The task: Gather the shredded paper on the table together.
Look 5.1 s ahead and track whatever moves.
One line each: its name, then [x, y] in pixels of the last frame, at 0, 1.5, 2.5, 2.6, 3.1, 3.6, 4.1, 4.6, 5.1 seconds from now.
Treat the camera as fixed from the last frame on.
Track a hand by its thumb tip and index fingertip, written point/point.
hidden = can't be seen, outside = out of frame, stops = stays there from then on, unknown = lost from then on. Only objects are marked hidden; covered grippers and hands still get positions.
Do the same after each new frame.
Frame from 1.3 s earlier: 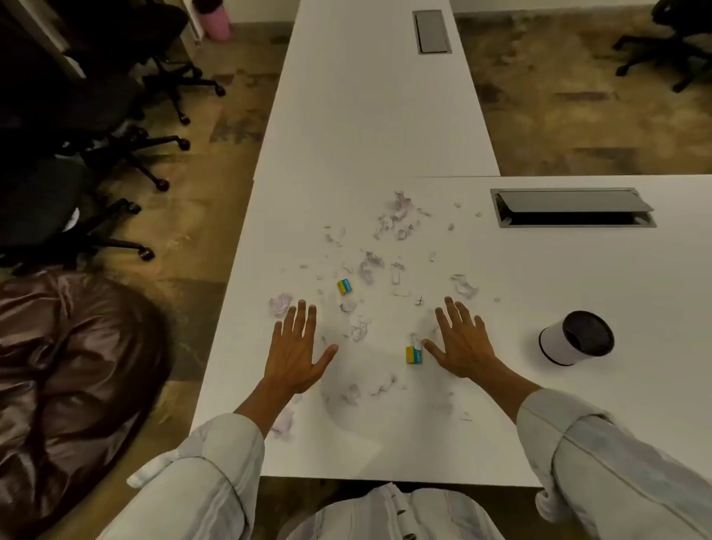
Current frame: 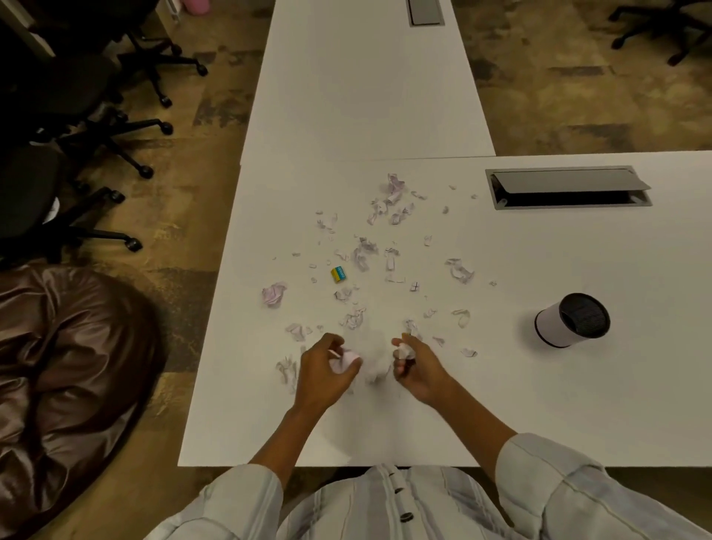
shredded paper scraps: [367, 273] [367, 273] [367, 273] [364, 283] stops
crumpled paper wad: [348, 361] [574, 318] stops
left hand: [362, 361]/[347, 346] [313, 330]/[274, 288] [310, 335]/[286, 303] [300, 349]/[271, 324] [312, 333]/[292, 322] [331, 366]/[308, 359] [345, 398]/[318, 389] [326, 309]/[346, 346] [310, 276]/[312, 311]
right hand: [398, 338]/[395, 345] [523, 311]/[537, 302] [457, 347]/[477, 331] [466, 356]/[484, 343] [437, 348]/[445, 337] [408, 371]/[419, 365] [398, 402]/[413, 389] [377, 333]/[379, 326] [458, 313]/[457, 305]

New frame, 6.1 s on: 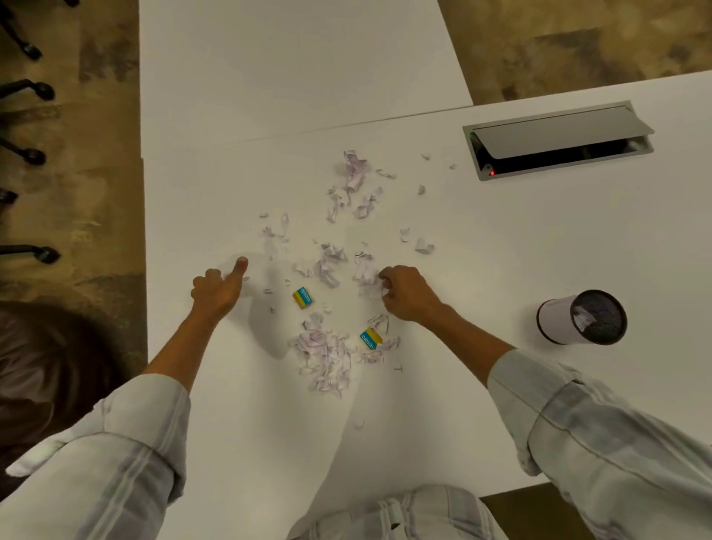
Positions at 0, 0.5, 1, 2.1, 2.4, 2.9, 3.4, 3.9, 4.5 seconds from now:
shredded paper scraps: [343, 306] [341, 310] [341, 308] [340, 313] [342, 323] [345, 328] [345, 323] [341, 325] [331, 332]
left hand: [243, 257]/[218, 276] [266, 242]/[227, 238] [268, 182]/[261, 197] [349, 212]/[344, 248] [319, 233]/[320, 231] [296, 207]/[282, 209] [267, 218]/[257, 226] [230, 249]/[247, 276] [283, 251]/[294, 269]
right hand: [389, 295]/[384, 277] [420, 249]/[425, 238] [432, 178]/[441, 165] [349, 242]/[354, 244] [376, 221]/[384, 219] [406, 226]/[402, 213] [442, 177]/[455, 164] [381, 250]/[375, 234] [316, 269]/[301, 260]

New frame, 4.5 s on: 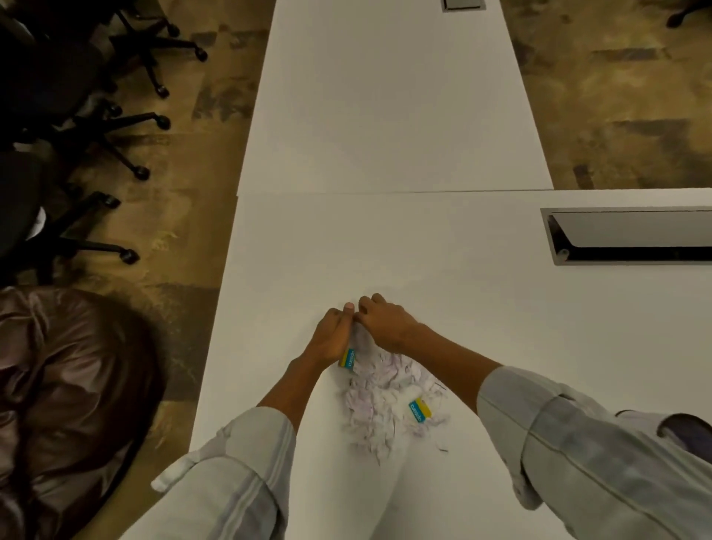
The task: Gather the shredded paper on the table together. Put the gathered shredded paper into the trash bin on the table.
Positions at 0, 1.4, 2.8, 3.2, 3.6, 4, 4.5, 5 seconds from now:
shredded paper scraps: [378, 392] [371, 387] [646, 409] [664, 416] [686, 442] [668, 425] [400, 396] [400, 396]
yellow and blue wrapper: [347, 359] [363, 377] [644, 382] [659, 379] [656, 376] [652, 374] stops
left hand: [349, 304]/[353, 321] [376, 409]/[373, 392] [693, 448]/[691, 424] [702, 442]/[688, 411] outside outside [659, 418]/[664, 403] [604, 385]/[631, 363]
right hand: [374, 325]/[361, 312] [379, 395]/[374, 380] [693, 452]/[700, 439] [710, 460]/[707, 443] outside [701, 469]/[694, 468] outside [693, 413]/[697, 405]

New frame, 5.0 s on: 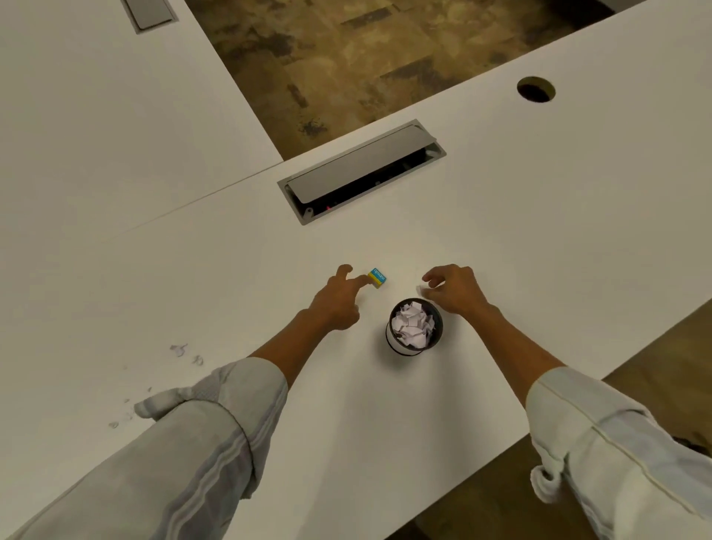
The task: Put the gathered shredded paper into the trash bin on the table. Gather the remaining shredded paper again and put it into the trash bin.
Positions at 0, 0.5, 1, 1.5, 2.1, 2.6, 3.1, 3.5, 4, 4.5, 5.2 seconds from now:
shredded paper scraps: [181, 421] [181, 421] [181, 421] [181, 421] [181, 421] [175, 445] [158, 434] [165, 429] [169, 421] [173, 430] [167, 443]
yellow and blue wrapper: [377, 277] [393, 291] [413, 309] [409, 330] stops
yellow and blue wrapper: [228, 412] [228, 412] [228, 412] [228, 412] [228, 412] [228, 412] [228, 412] [228, 412] [228, 412] [211, 427] [178, 441]
left hand: [353, 307]/[368, 278] [373, 292]/[374, 289] [423, 318]/[414, 301] [338, 360]/[320, 328] [197, 528]/[128, 507] [223, 524]/[151, 492] [179, 466]/[125, 452] [125, 427]/[102, 429] [131, 387]/[97, 358] [157, 443]/[156, 404] [156, 485]/[128, 442]
right hand: [420, 292]/[426, 284] [436, 287]/[439, 285] [442, 300]/[443, 303] [403, 328]/[403, 326] [252, 446]/[258, 408] [269, 460]/[274, 420] [210, 426]/[210, 396] [230, 394]/[228, 376] [178, 348]/[171, 331] [191, 413]/[165, 396] [216, 409]/[201, 381]

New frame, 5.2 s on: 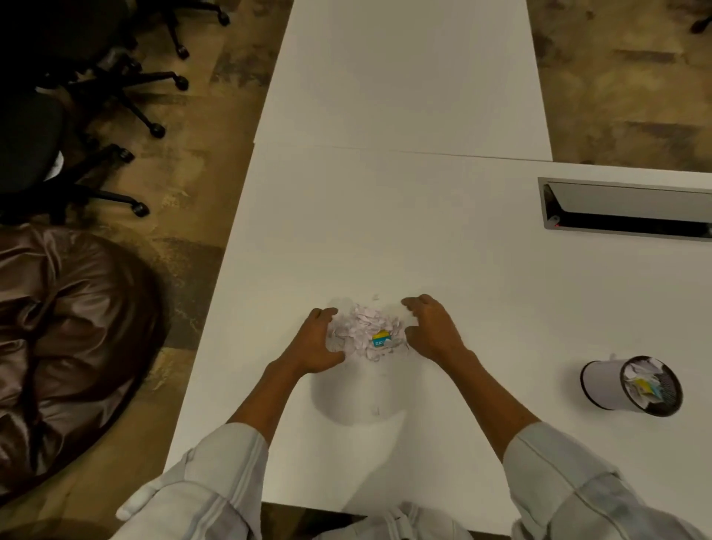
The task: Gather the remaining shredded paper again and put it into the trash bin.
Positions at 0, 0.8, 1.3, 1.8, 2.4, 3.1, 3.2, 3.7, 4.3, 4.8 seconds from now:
shredded paper scraps: [366, 332] [362, 331] [369, 337] [365, 351] [433, 342] [680, 378] [678, 384] [673, 388] [625, 368] [651, 378]
yellow and blue wrapper: [382, 337] [382, 337] [377, 339] [408, 342] [454, 345] [696, 383] hidden hidden hidden [654, 369]
left hand: [347, 356]/[335, 311] [347, 369]/[325, 309] [356, 363]/[364, 309] [356, 346]/[356, 351] [426, 336]/[428, 329] [681, 366]/[676, 362] [674, 366]/[667, 362] [657, 381]/[654, 386] [632, 369]/[643, 343] [635, 368]/[633, 361]
right hand: [411, 332]/[406, 303] [364, 360]/[403, 310] [367, 367]/[375, 309] [377, 357]/[372, 344] [441, 345]/[437, 336] [681, 383]/[682, 377] [673, 381]/[673, 376] [674, 395]/[671, 383] [629, 377]/[628, 367] [684, 384]/[693, 376]

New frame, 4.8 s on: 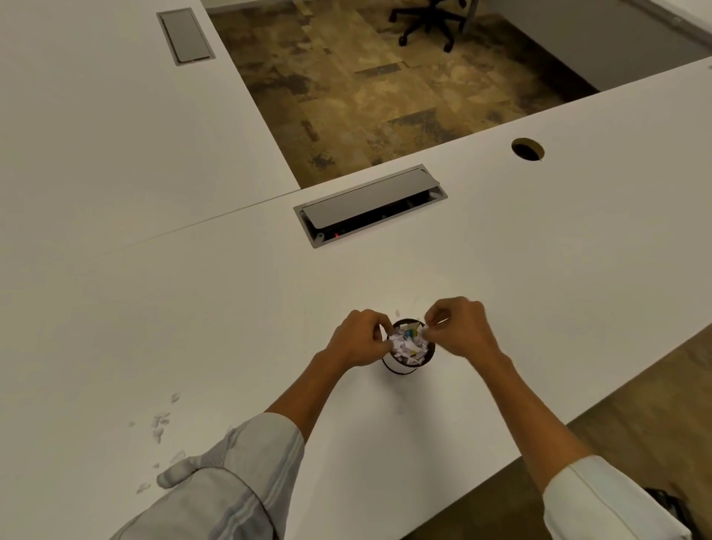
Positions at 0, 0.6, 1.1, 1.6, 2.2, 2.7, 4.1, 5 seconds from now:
left hand: [392, 343]/[391, 337] [392, 432]/[403, 396] [367, 454]/[379, 447] [409, 366]/[411, 363] [323, 396]/[304, 358] [175, 531]/[125, 481] [163, 507]/[167, 481] [209, 460]/[213, 454]
right hand: [427, 336]/[427, 327] [417, 327]/[391, 312] [451, 383]/[438, 370] [432, 345]/[440, 343] [386, 374]/[381, 363] [264, 448]/[268, 407] [192, 515]/[178, 488] [292, 412]/[290, 411]

